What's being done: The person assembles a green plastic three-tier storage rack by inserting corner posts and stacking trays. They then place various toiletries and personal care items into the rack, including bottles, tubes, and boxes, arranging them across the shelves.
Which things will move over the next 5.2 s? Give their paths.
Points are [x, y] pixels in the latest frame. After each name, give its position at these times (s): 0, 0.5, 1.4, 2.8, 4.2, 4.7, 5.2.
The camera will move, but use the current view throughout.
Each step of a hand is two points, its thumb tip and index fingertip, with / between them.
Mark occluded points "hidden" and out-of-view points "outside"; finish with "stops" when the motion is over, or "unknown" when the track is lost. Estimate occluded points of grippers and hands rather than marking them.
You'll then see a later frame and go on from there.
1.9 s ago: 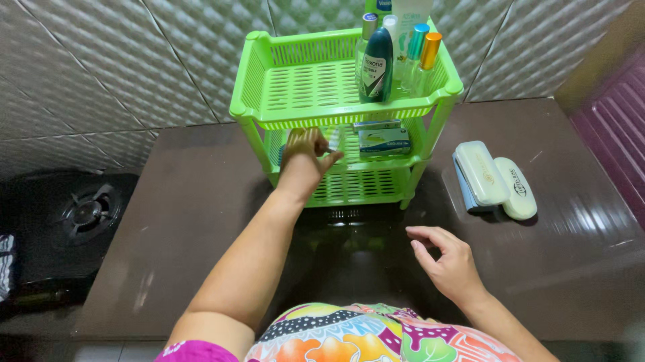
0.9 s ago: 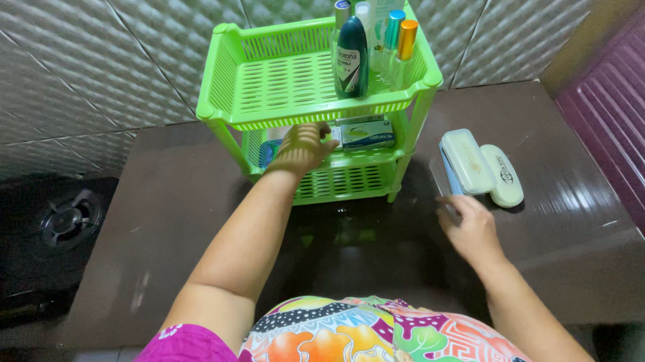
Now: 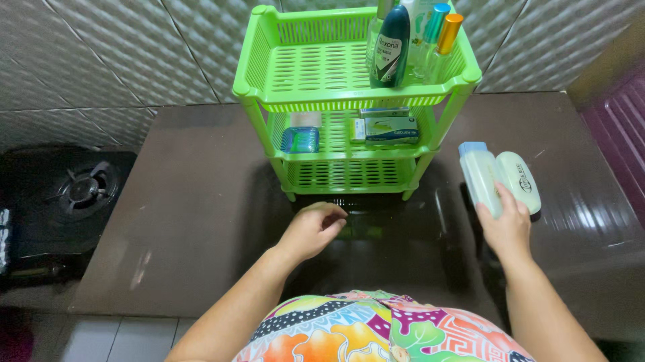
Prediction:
translucent white glasses case: [484, 183] [389, 213] [385, 168] stops
blue glasses case: [471, 153] [471, 153] [471, 153] [472, 160] [350, 168] [354, 169] hidden
left hand: [343, 223]/[343, 216] [394, 229]/[389, 214] [375, 140]/[376, 143] [370, 210]/[370, 199] [328, 161]/[337, 142] [334, 171]/[340, 152] [343, 158]/[337, 145]
right hand: [479, 207]/[498, 183] [395, 246]/[409, 216] [411, 250]/[423, 222] [458, 188]/[478, 162] [398, 253]/[397, 237] [396, 258]/[393, 245] [395, 261]/[391, 249]

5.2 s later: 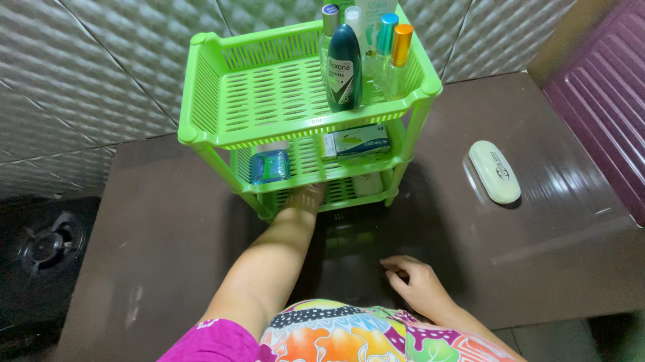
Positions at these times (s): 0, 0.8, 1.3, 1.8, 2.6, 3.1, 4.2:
cream oval glasses case with logo: [495, 172] [495, 172] [494, 167] [488, 177] [382, 234] [326, 195] [323, 195]
left hand: [324, 173]/[316, 161] [323, 186]/[327, 174] [324, 192]/[317, 175] [331, 206]/[334, 199] [341, 206]/[347, 204] [327, 197]/[309, 180] [308, 204]/[302, 193]
right hand: [391, 274]/[385, 262] [442, 223]/[442, 211] [472, 185]/[499, 160] [483, 200]/[501, 174] [403, 255]/[399, 223] [346, 208]/[330, 182] [348, 197]/[323, 188]

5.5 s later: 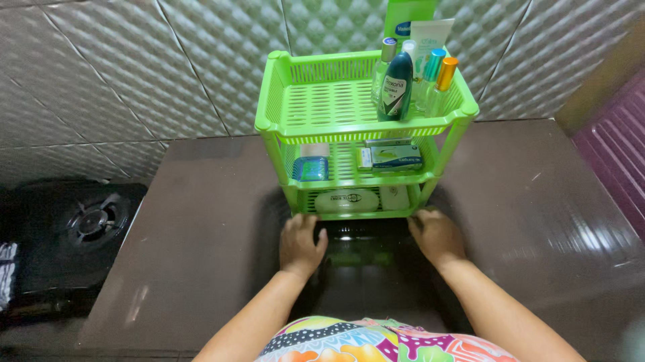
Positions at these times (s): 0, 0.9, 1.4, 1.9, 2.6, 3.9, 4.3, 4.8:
dark Rexona roll-on deodorant: [395, 87] [395, 87] [395, 87] [392, 79] [421, 80] [524, 197] [526, 198] hidden
left hand: [322, 234]/[313, 217] [296, 216]/[292, 204] [263, 143]/[245, 116] [377, 114]/[370, 90] [375, 113]/[372, 108] [341, 133]/[350, 113] [345, 137]/[351, 112] [351, 150]/[349, 112]
right hand: [410, 225]/[414, 209] [419, 211]/[423, 203] [467, 101]/[476, 81] [375, 89]/[390, 38] [401, 90]/[445, 50] [512, 197]/[538, 189] [514, 200]/[548, 189] [472, 78]/[504, 43]

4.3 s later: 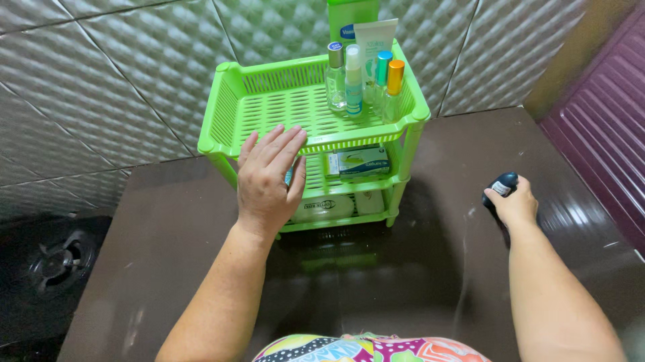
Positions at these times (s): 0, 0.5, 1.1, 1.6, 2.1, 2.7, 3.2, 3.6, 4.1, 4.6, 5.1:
orange-capped glass perfume bottle: [393, 90] [393, 90] [388, 93] [385, 93] [505, 112] [495, 213] stops
left hand: [301, 159]/[304, 133] [311, 170]/[302, 133] [311, 175]/[300, 137] [311, 176]/[300, 137] [311, 175]/[298, 136] [311, 174]/[299, 134] [311, 175]/[299, 134] stops
right hand: [489, 191]/[520, 177] [421, 86]/[446, 49] [385, 94]/[395, 67] [384, 90]/[399, 61] [505, 112]/[533, 89] [494, 208]/[507, 195] [493, 214]/[506, 200] [489, 216]/[507, 199] [488, 205]/[501, 193] [411, 94]/[423, 74] [370, 82]/[374, 51]

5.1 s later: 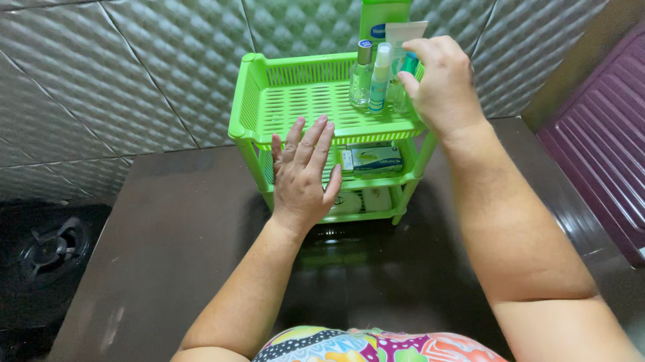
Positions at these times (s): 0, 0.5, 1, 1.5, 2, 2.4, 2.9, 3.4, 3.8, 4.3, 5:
teal-capped glass perfume bottle: [405, 78] [405, 81] [449, 64] [526, 172] [481, 211] stops
white foot cream tube: [399, 54] [399, 54] [399, 54] [399, 54] [399, 54] [399, 54] [399, 54] [399, 54] [402, 62] [411, 59] [560, 51]
left hand: [338, 166]/[330, 123] [339, 166]/[330, 123] [339, 167]/[331, 125] [336, 162]/[332, 122] [357, 222]/[363, 204] [353, 241]/[355, 226] [354, 248]/[355, 236] [349, 256]/[350, 243] [338, 258]/[339, 244] stops
right hand: [400, 75]/[408, 45] [402, 80]/[418, 52] [448, 66]/[475, 33] [525, 170]/[546, 151] [481, 209]/[489, 194] [475, 210]/[483, 196] [481, 192]/[490, 181] [424, 34]/[436, 0] [401, 43]/[406, 20] [411, 47]/[423, 26] [569, 53]/[596, 31]

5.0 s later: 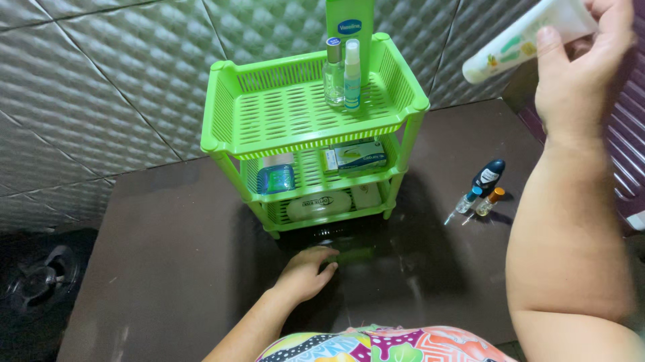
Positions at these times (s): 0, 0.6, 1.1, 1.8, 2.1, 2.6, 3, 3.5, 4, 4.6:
white foot cream tube: [529, 38] [468, 159] [466, 174] stops
small white and blue spray bottle: [352, 74] [352, 74] [352, 74] [352, 74] [352, 74] [357, 76] [443, 44] [545, 180] [511, 195] [511, 193]
left hand: [334, 266]/[335, 252] [335, 267]/[336, 254] [336, 266]/[335, 254] [329, 271]/[329, 258] [332, 271]/[332, 258] [332, 282]/[332, 266] stops
right hand: [539, 39]/[563, 15] [473, 152]/[478, 146] [477, 167]/[474, 165] [468, 148]/[481, 131] [422, 60]/[428, 39] [351, 80]/[361, 40] [441, 48]/[468, 23] [545, 177]/[560, 160] [514, 191]/[520, 177] [517, 190]/[539, 163]

